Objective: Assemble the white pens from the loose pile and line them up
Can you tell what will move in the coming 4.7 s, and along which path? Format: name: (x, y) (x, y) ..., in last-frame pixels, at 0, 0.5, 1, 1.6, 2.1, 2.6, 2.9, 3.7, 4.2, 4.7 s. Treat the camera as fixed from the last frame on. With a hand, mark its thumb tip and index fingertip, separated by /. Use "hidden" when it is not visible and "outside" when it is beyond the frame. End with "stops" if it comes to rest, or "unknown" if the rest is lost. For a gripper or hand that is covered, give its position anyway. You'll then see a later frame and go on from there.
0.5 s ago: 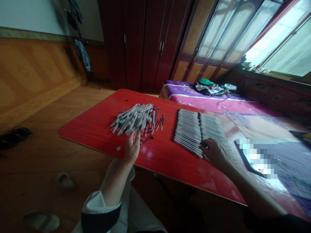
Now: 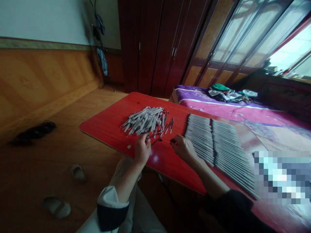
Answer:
white pen barrel: hidden hidden hidden hidden hidden (144, 132) (147, 132) (151, 134) (135, 133) (135, 134)
left hand: (149, 139)/(151, 135) (152, 144)/(155, 142) (150, 135)/(148, 130) (144, 131)/(142, 130) (147, 133)/(146, 134) (146, 132)/(141, 126) (148, 132)/(148, 128) (158, 138)/(160, 135) (137, 128)/(139, 129) (137, 129)/(139, 129)
right hand: (172, 143)/(171, 143) (166, 131)/(164, 129) (165, 130)/(163, 130) (154, 127)/(156, 127) (153, 129)/(156, 125) (155, 131)/(153, 128) (153, 132)/(150, 130) (155, 129)/(153, 131) (158, 136)/(158, 141) (168, 128)/(165, 129)

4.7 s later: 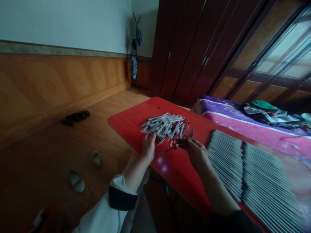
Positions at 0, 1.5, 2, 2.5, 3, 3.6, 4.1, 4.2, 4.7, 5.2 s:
white pen barrel: (153, 137) (176, 139) (166, 135) (159, 137) (161, 138) (167, 135) stops
left hand: (155, 133)/(156, 133) (175, 137)/(175, 139) (169, 140)/(171, 133) (163, 137)/(164, 135) (166, 139)/(167, 136) stops
right hand: (188, 139)/(183, 140) (186, 139)/(184, 135) (175, 130)/(172, 129) (179, 146)/(178, 147) (179, 146)/(177, 147) (179, 133)/(177, 132) (178, 133)/(174, 133) (178, 134)/(175, 133) (179, 134)/(175, 135) (178, 131)/(178, 138)

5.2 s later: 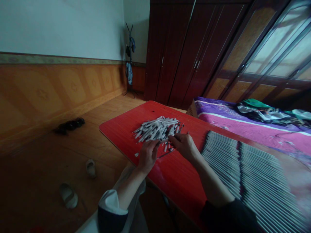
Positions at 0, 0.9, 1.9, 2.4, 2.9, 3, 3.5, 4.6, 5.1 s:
white pen barrel: (160, 142) (160, 141) (160, 141) (160, 142) (160, 142) (160, 142) (149, 140) (151, 140) (151, 142)
left hand: (158, 145)/(162, 142) (159, 145)/(161, 142) (159, 145)/(161, 142) (160, 145)/(162, 142) (160, 145)/(162, 141) (160, 145)/(162, 141) (152, 141)/(153, 140) (152, 141)/(153, 139) (149, 138)/(149, 137)
right hand: (169, 136)/(170, 144) (169, 135)/(168, 140) (169, 136)/(168, 141) (168, 137)/(166, 138) (169, 136)/(167, 138) (169, 136)/(167, 138) (173, 132)/(171, 131) (165, 142)/(166, 139) (168, 151)/(167, 147)

